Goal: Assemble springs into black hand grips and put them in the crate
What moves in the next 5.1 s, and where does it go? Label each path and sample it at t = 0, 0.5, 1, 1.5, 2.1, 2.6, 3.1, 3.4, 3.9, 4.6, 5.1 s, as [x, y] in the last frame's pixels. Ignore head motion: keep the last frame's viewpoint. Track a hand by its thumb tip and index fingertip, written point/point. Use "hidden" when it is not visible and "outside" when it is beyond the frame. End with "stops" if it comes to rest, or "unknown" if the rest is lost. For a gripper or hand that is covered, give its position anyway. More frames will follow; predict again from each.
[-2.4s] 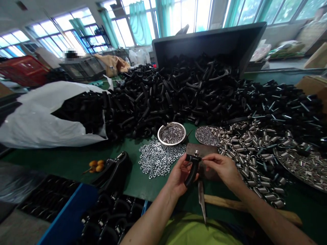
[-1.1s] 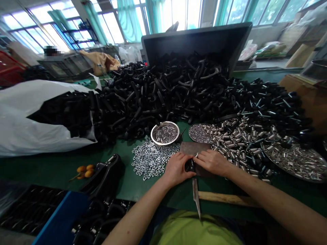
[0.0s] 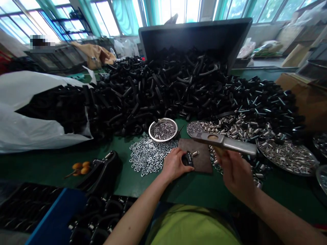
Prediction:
wooden-handled hammer: [223, 154] [228, 198] [242, 197] stops
black grip handle with spring: [188, 160] [178, 153] [199, 163] [202, 170] [197, 172] [200, 184] [196, 179] [197, 174] [194, 168] [194, 173] [194, 173]
black hooked grip handle: hidden hidden hidden [133, 105] [168, 154] [183, 164] [181, 164] [182, 168] [187, 157] [181, 166] [181, 166]
left hand: [193, 170]/[187, 155] [188, 156]/[179, 150] [185, 151]/[185, 143] [139, 106]/[137, 103] [181, 162]/[176, 149] [204, 178]/[192, 161] [196, 177]/[183, 146] [198, 181]/[186, 153] [198, 167]/[191, 148] [162, 130]/[162, 131] [174, 142]/[173, 145]
right hand: [212, 157]/[203, 151] [212, 194]/[205, 184] [196, 153]/[194, 152] [196, 156]/[196, 158] [199, 153]/[195, 157] [197, 163]/[196, 169] [199, 159]/[192, 164] [191, 163]/[191, 168] [191, 156]/[196, 159] [161, 135]/[160, 130] [189, 140]/[187, 143]

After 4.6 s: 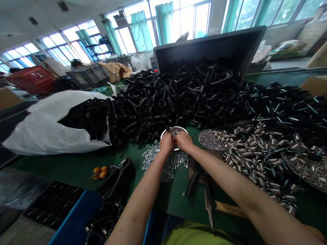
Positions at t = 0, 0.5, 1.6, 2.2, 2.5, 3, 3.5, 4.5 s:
wooden-handled hammer: [239, 212] [239, 212] [239, 212] [239, 212] [239, 212] [279, 232] [231, 173] [239, 193]
black hooked grip handle: [194, 179] [194, 179] [201, 166] [202, 166] [202, 167] [198, 170] stops
left hand: [173, 138]/[174, 139] [186, 152]/[185, 154] [205, 171]/[203, 171] [204, 171]/[201, 169] [206, 172]/[203, 171] [197, 182]/[206, 171] [197, 182]/[205, 172] [196, 181]/[198, 173]
right hand: [172, 143]/[172, 138] [202, 150]/[199, 152] [209, 143]/[209, 142] [211, 142]/[209, 140] [224, 184]/[227, 186] [248, 228]/[234, 222] [228, 172]/[220, 162] [236, 194]/[224, 177]

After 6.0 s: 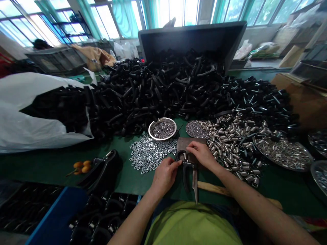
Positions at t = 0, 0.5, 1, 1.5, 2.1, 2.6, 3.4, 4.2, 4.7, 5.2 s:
wooden-handled hammer: [225, 193] [225, 193] [245, 197] [213, 162] [246, 195] [237, 189] [237, 189] [237, 189] [237, 189] [252, 192]
black grip handle with spring: [185, 174] [185, 174] [186, 174] [186, 174] [176, 160] [180, 159] stops
black hooked grip handle: [177, 157] [177, 157] [179, 157] [179, 157] [188, 167] [194, 166] stops
left hand: [175, 168]/[182, 162] [175, 167]/[182, 162] [177, 165]/[185, 160] [178, 165]/[185, 160] [190, 164]/[190, 159] [192, 147]/[193, 143] [195, 128]/[194, 129] [192, 156]/[191, 156] stops
right hand: [188, 147]/[188, 150] [186, 152]/[185, 153] [224, 197]/[218, 194] [210, 161]/[204, 152] [233, 195]/[217, 185] [207, 137]/[203, 139] [205, 128]/[202, 126] [196, 146]/[195, 147] [208, 157]/[203, 152] [233, 191]/[227, 187]

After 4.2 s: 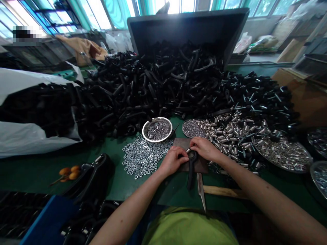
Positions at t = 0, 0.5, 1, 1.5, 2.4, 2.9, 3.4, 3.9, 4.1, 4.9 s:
wooden-handled hammer: [235, 193] [235, 193] [252, 199] [214, 158] [213, 171] [209, 156] [217, 170] [228, 188] [233, 197] [233, 197]
black grip handle with spring: [178, 163] [178, 162] [178, 163] [175, 169] [180, 160] [179, 158] [96, 160] [85, 172] [81, 177] [81, 177]
black hooked grip handle: [192, 169] [193, 168] [194, 168] [193, 169] [193, 171] [193, 169] [114, 162] [104, 173] [101, 177] [101, 177]
black grip handle: hidden hidden hidden hidden hidden hidden hidden hidden [167, 112] [170, 132]
left hand: [189, 159]/[187, 159] [189, 159]/[187, 157] [190, 159]/[188, 157] [189, 159]/[188, 158] [182, 168]/[182, 165] [181, 167]/[181, 164] [106, 162]/[104, 163] [120, 144]/[119, 140] [170, 120]/[173, 117] [172, 132]/[173, 125]
right hand: [193, 148]/[191, 149] [206, 161]/[200, 156] [231, 198]/[225, 192] [214, 160]/[207, 149] [215, 174]/[206, 158] [213, 159]/[207, 147] unknown

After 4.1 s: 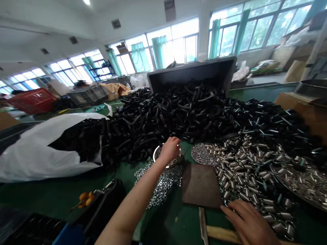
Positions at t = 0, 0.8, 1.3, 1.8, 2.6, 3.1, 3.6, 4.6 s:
black grip handle: [176, 138] [178, 159] [152, 203] [174, 185] [175, 205] [178, 209] [196, 224] [192, 223]
steel coil spring: hidden hidden hidden [234, 176] [212, 202] [203, 208] [207, 198] [201, 199]
left hand: [179, 146]/[181, 142] [180, 159]/[181, 152] [163, 202]/[162, 199] [170, 187]/[174, 185] [186, 199]/[183, 194] [197, 212]/[193, 207] [211, 218]/[205, 212] [203, 210]/[202, 214]
right hand: [240, 219]/[223, 209] [242, 167]/[236, 167] [243, 171]/[234, 170] [230, 177]/[230, 173] [209, 206]/[209, 201] [202, 205]/[202, 205] [204, 202]/[204, 196] [234, 200]/[235, 205]

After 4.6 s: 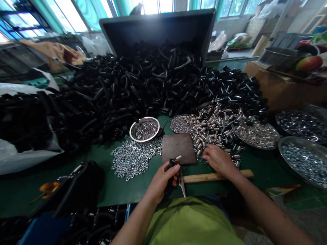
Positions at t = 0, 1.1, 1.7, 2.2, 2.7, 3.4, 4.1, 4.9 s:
black grip handle: [170, 177] [174, 170] [173, 171] [172, 172] [164, 165] [158, 158] [168, 155] [169, 155]
steel coil spring: [178, 159] [180, 153] [165, 151] [163, 151] [156, 150] [158, 145] [165, 146] [172, 147]
adjustment screw with black knob: hidden [220, 109] [182, 156] [176, 157] [169, 157] [168, 154] hidden hidden
left hand: [180, 165]/[179, 169] [175, 156]/[183, 165] [167, 155]/[169, 159] [166, 156]/[168, 157] [161, 154]/[163, 155] [163, 153]/[159, 150] [176, 162]/[167, 151] [176, 163]/[168, 151]
right hand: [204, 154]/[205, 158] [216, 116]/[217, 113] [187, 156]/[181, 153] [172, 158]/[179, 159] [171, 158]/[167, 152] [169, 150]/[168, 152] [147, 130]/[149, 131] [152, 129]/[150, 129]

